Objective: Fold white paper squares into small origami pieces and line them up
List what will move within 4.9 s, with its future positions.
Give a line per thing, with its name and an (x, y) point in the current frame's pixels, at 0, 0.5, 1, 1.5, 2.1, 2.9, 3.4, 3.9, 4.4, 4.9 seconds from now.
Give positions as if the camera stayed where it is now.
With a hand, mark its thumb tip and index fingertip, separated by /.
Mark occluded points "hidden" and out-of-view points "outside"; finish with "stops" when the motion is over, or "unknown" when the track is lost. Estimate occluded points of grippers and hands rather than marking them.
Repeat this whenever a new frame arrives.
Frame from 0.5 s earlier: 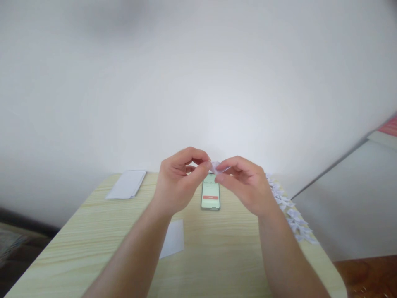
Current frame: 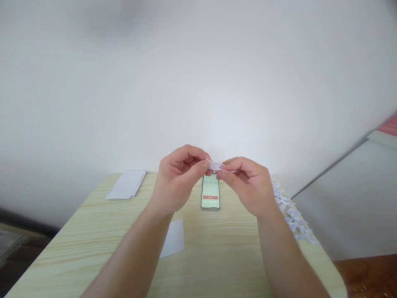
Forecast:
small folded white origami piece: (215, 166) (221, 168) (220, 166) (222, 168) (220, 164) (227, 225) (271, 195) (269, 189) hidden hidden
left hand: (210, 163)/(208, 163) (219, 171)/(216, 171) (216, 167)/(214, 169) (216, 165)/(216, 170) (213, 164)/(214, 164) (219, 230)/(221, 224) (177, 245)/(179, 238) (165, 255)/(167, 244) (166, 246)/(161, 230) (163, 235)/(163, 225)
right hand: (220, 174)/(222, 173) (222, 173)/(227, 165) (222, 169)/(224, 174) (226, 171)/(225, 178) (229, 166)/(229, 168) (236, 222)/(232, 221) (265, 193)/(267, 190) (265, 190)/(268, 186) (186, 230)/(189, 220) (182, 228)/(185, 226)

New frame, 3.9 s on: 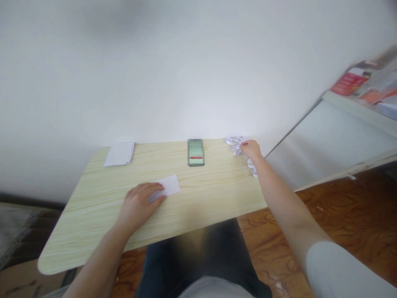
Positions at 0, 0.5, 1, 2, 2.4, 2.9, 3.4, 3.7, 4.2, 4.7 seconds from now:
white paper sheet: (166, 186) (166, 185) (164, 184) (169, 180) (169, 181) (170, 180) (172, 180) (173, 180) (182, 179) (193, 169)
left hand: (163, 194)/(164, 189) (163, 190)/(157, 182) (159, 183)/(158, 178) (174, 183)/(176, 187) (174, 183)/(177, 187) (175, 184)/(177, 186) (176, 184)/(178, 186) (175, 184)/(176, 186) (152, 181)/(151, 181) (154, 183)/(156, 182)
right hand: (237, 147)/(240, 145) (176, 179)/(178, 173) (173, 178)/(175, 176) (170, 177)/(177, 175) (172, 176)/(177, 175) (172, 178)/(177, 174) (173, 177)/(177, 174) (174, 181)/(178, 172) (192, 177)/(193, 170) (206, 168)/(207, 160)

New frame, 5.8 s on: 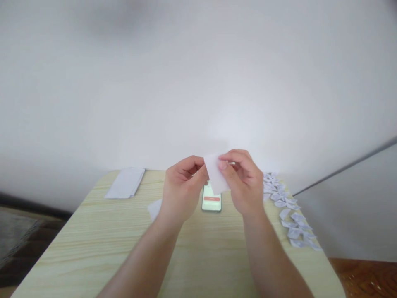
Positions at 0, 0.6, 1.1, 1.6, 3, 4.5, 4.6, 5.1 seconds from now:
white paper sheet: (216, 172) (229, 177) (231, 180) (227, 182) (212, 171) (222, 166) stops
left hand: (214, 167)/(215, 167) (215, 169)/(224, 168) (221, 172)/(221, 177) (217, 169)/(218, 177) (200, 160)/(201, 168) (216, 179)/(219, 175) (215, 179)/(217, 177) (217, 179)/(212, 179)
right hand: (223, 164)/(222, 158) (232, 167)/(239, 155) (237, 170)/(243, 157) (234, 169)/(236, 177) (223, 175)/(224, 192) (231, 175)/(233, 176) (230, 175)/(233, 175) (233, 172)/(237, 171)

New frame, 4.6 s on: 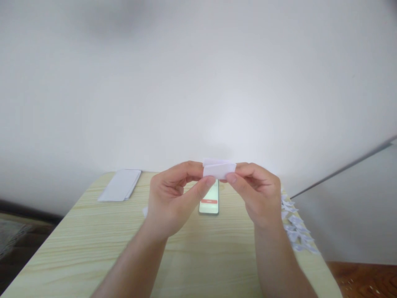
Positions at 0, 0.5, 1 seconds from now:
left hand: (212, 181)/(214, 179) (215, 181)/(209, 181) (217, 181)/(212, 169)
right hand: (228, 177)/(230, 177) (230, 174)/(235, 173) (228, 176)/(234, 166)

